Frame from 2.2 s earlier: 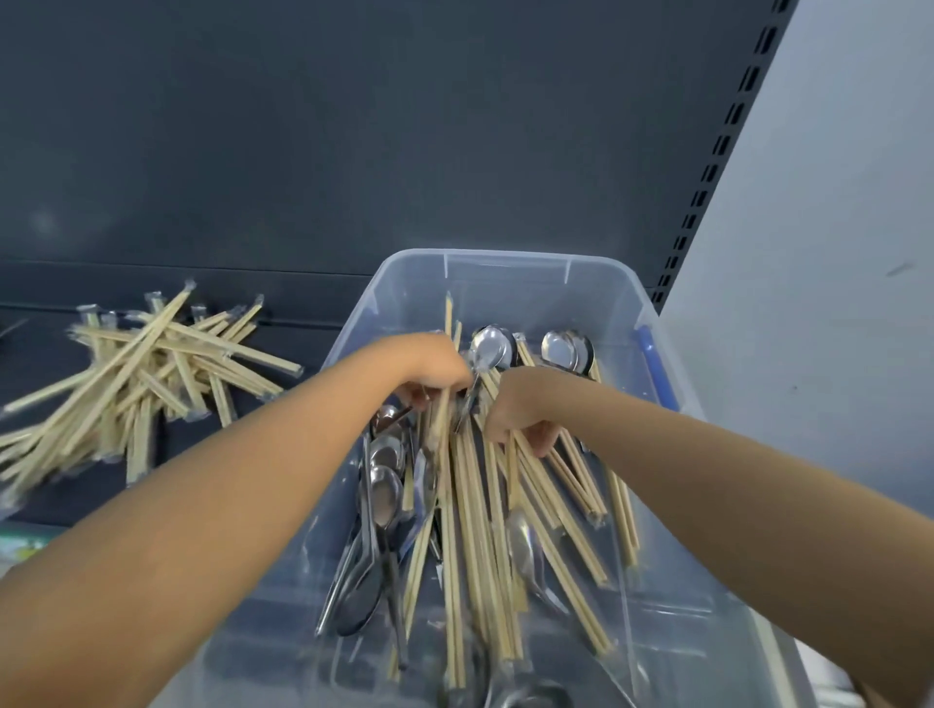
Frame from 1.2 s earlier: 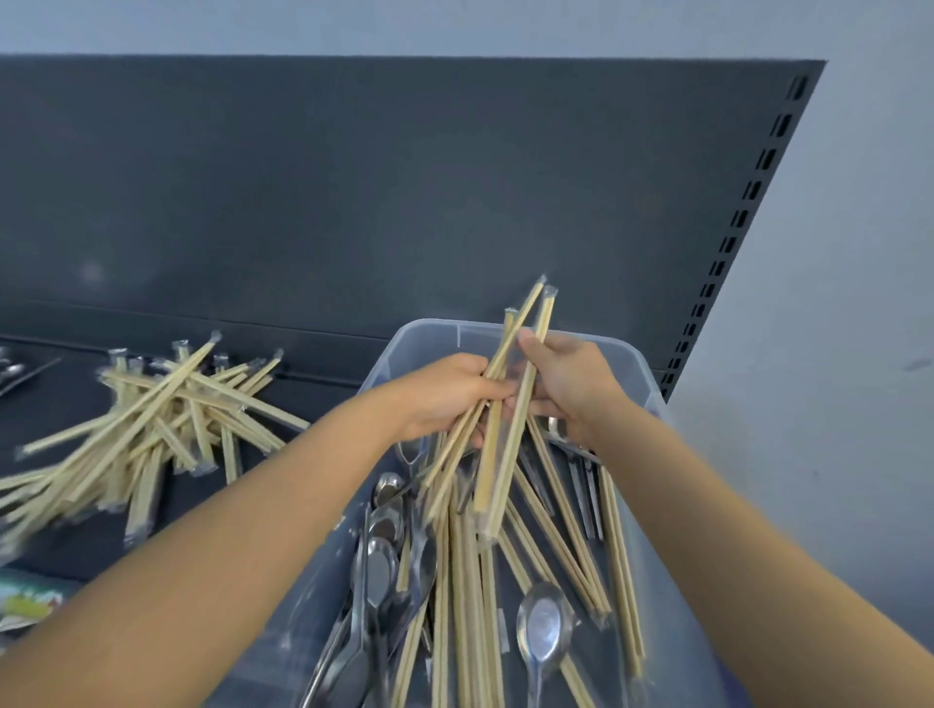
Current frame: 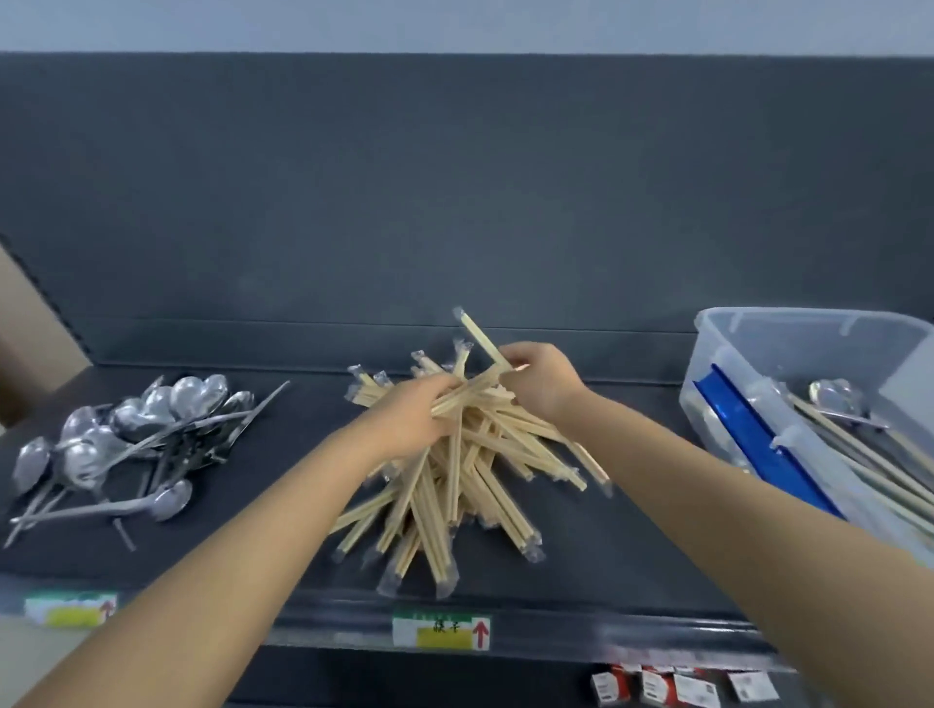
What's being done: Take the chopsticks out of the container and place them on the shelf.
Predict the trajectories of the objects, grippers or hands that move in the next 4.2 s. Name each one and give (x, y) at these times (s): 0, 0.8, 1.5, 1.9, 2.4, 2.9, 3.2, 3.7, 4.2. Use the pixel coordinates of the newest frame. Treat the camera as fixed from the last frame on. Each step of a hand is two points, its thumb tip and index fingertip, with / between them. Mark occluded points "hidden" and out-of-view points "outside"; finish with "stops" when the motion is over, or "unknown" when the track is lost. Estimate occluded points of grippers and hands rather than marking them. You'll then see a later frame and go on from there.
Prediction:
bunch of metal spoons: hidden hidden outside outside (890, 481) (861, 471) (882, 479) (909, 367) (653, 406)
left hand: (459, 424)/(470, 398) (501, 384)/(481, 369) outside (901, 552)/(882, 528) (825, 512)/(791, 493) (806, 551)/(797, 530) (847, 548)/(824, 528) (862, 354)/(875, 368) (633, 381)/(628, 376)
right hand: (510, 377)/(490, 375) (559, 386)/(605, 345) outside outside (903, 462)/(891, 462) (905, 477)/(828, 437) (905, 463)/(843, 440) (925, 349)/(894, 334) (624, 353)/(620, 339)

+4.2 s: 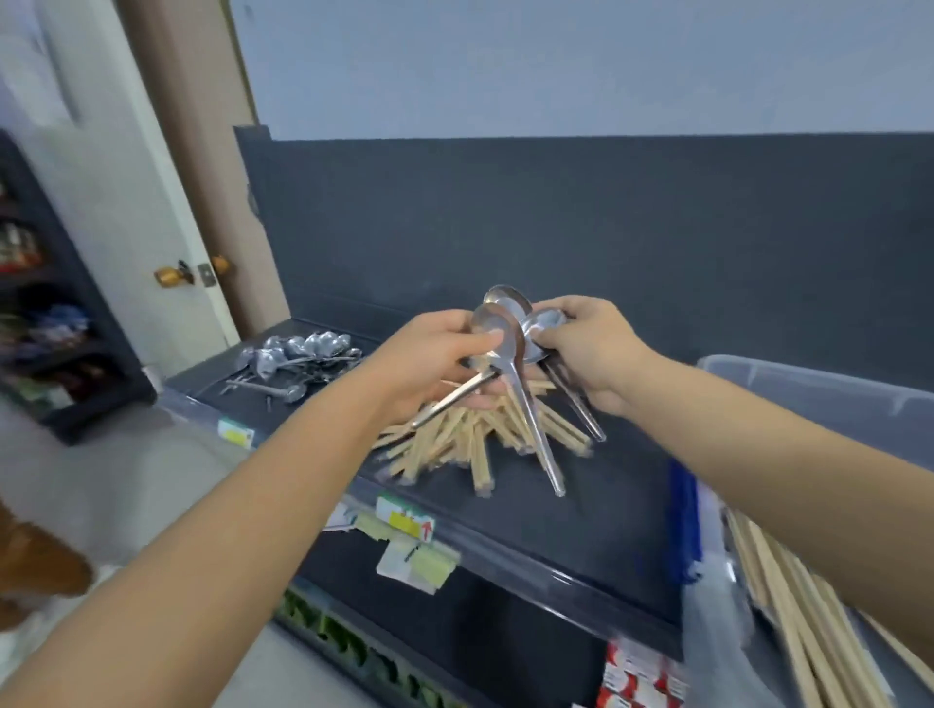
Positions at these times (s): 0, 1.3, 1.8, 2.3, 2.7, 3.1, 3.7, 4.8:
bunch of metal spoons: (514, 358) (317, 346) hidden hidden hidden hidden hidden hidden
bunch of wrapped wooden chopsticks: (846, 665) (846, 665) (846, 665) (846, 665) (846, 665) (846, 665) (857, 627) (888, 486)
left hand: (502, 338)/(509, 339) (309, 338)/(315, 332) (357, 339)/(374, 324) (566, 473)/(590, 440) (845, 512)/(833, 471) (788, 578)/(765, 534) (784, 571)/(744, 523) (812, 376)/(799, 393)
right hand: (532, 334)/(522, 320) (337, 346)/(339, 340) (364, 361)/(392, 350) (626, 512)/(696, 467) (874, 592)/outside (808, 595)/(860, 609) (879, 581)/(888, 589) (817, 388)/(775, 419)

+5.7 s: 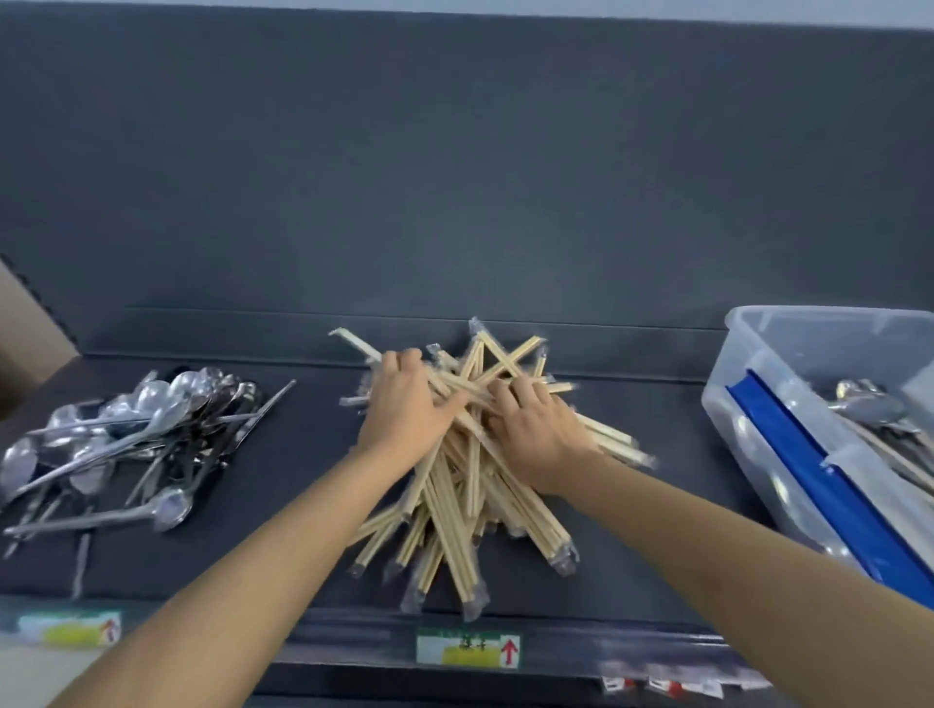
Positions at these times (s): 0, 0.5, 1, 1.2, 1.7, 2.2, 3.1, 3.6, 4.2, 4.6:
bunch of metal spoons: hidden hidden outside (896, 415) (845, 443) (820, 435) (839, 293) (223, 442) (167, 413) (167, 398)
left hand: (467, 390)/(419, 362) (605, 354)/(559, 328) outside/(910, 403) (891, 473)/(837, 426) (822, 443)/(792, 417) (795, 417)/(800, 414) (849, 240)/(812, 261) (187, 392)/(140, 436) (140, 410)/(107, 404) (146, 393)/(159, 365)
right hand: (489, 412)/(491, 388) (626, 360)/(628, 331) outside outside/(909, 398) (865, 433)/(917, 438) (860, 445)/(862, 432) (892, 209)/(877, 243) (174, 451)/(179, 440) (173, 412)/(209, 385) (170, 408)/(209, 360)

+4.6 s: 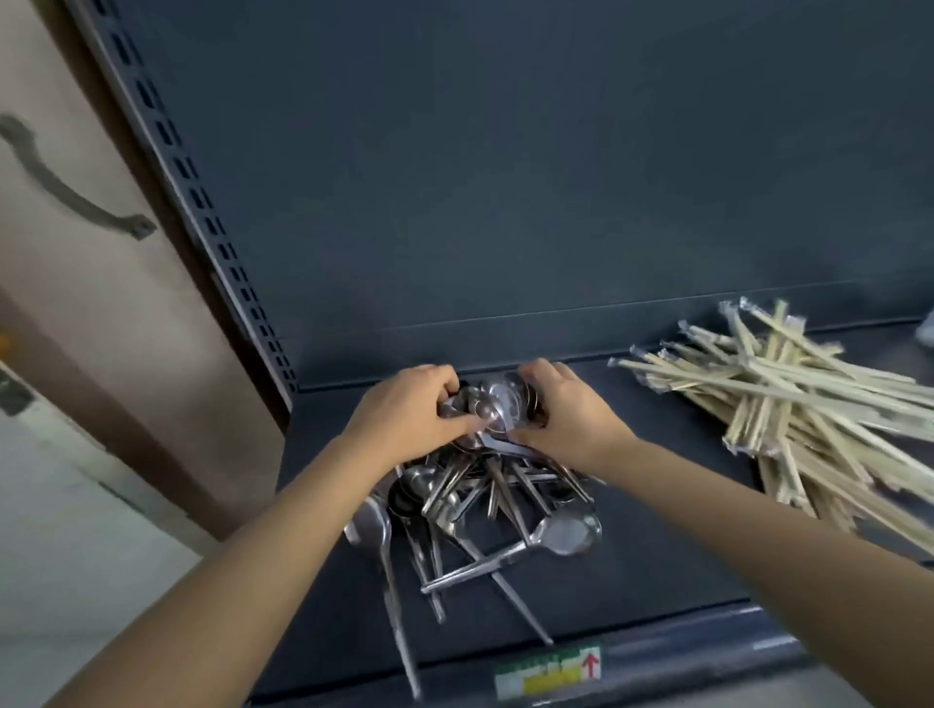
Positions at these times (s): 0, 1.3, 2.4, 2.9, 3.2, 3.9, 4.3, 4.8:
bunch of wrapped wooden chopsticks: hidden hidden outside outside outside outside outside (863, 389)
left hand: (491, 419)/(461, 388) outside outside outside outside outside outside (859, 344)/(807, 291)
right hand: (507, 430)/(516, 373) outside outside outside outside outside outside (847, 355)/(814, 343)

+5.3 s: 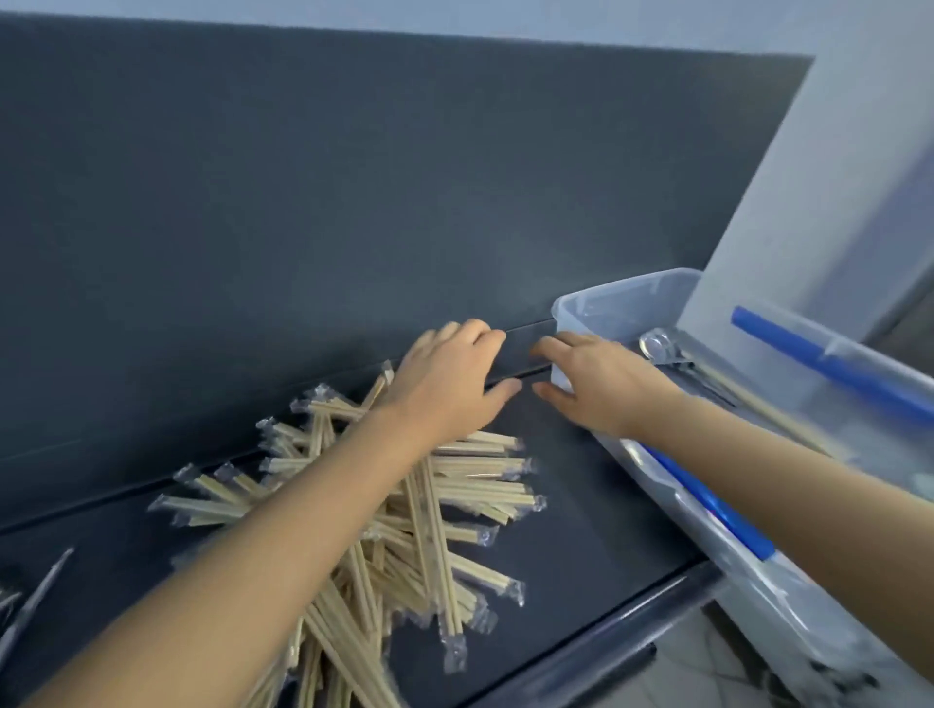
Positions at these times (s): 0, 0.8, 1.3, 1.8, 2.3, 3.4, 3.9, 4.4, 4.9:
bunch of metal spoons: (780, 353) (780, 353) (714, 350) (697, 368) (738, 275) outside outside outside outside
left hand: (524, 373)/(505, 326) (666, 388)/(638, 359) (622, 374)/(585, 360) (625, 373)/(610, 366) (623, 282)/(624, 273) outside outside outside outside/(379, 562)
right hand: (534, 379)/(533, 352) (716, 378)/(699, 357) (657, 370)/(645, 357) (655, 380)/(658, 382) (659, 280)/(655, 295) outside outside outside outside/(518, 626)

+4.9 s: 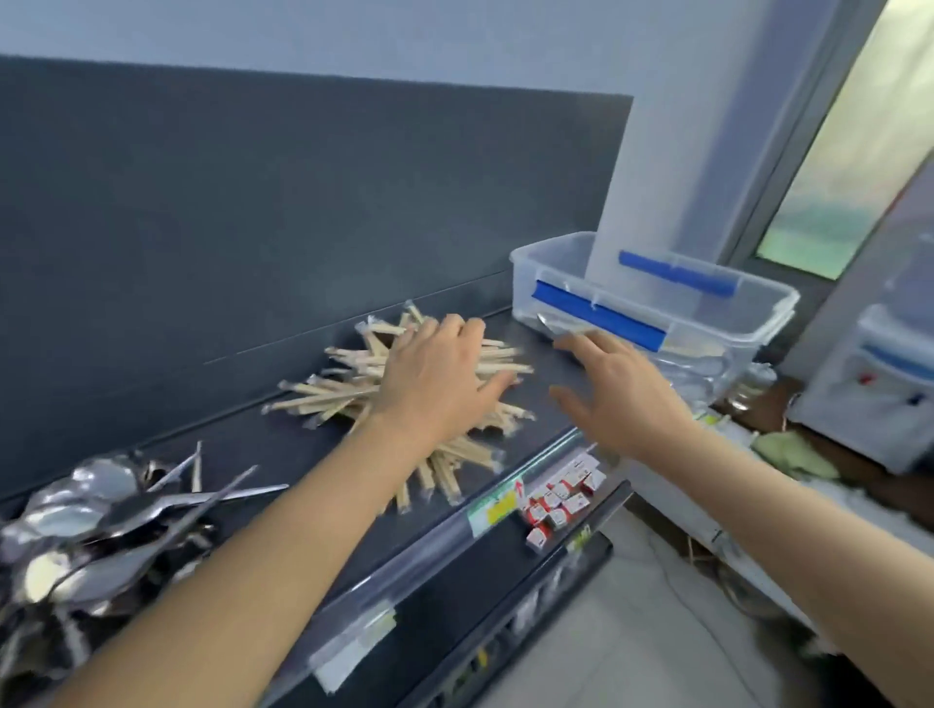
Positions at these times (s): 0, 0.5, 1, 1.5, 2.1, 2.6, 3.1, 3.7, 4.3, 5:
bunch of metal spoons: (650, 262) (650, 262) (650, 262) (650, 262) (629, 272) (634, 270) (629, 270) (624, 270) (629, 259) (637, 222)
left hand: (516, 367)/(478, 328) (721, 297)/(671, 275) (642, 278)/(616, 274) (590, 318)/(565, 321) (581, 311)/(549, 329) (573, 322)/(573, 320) (573, 320)/(552, 323) (562, 319)/(561, 318) (553, 297)/(566, 308) (528, 272)/(537, 281)
right hand: (549, 384)/(549, 336) (738, 296)/(731, 269) (668, 297)/(652, 282) (611, 318)/(586, 314) (602, 308)/(602, 304) (598, 310)/(602, 308) (586, 317)/(601, 313) (584, 321)/(577, 319) (592, 293)/(600, 294) (545, 272)/(537, 269)

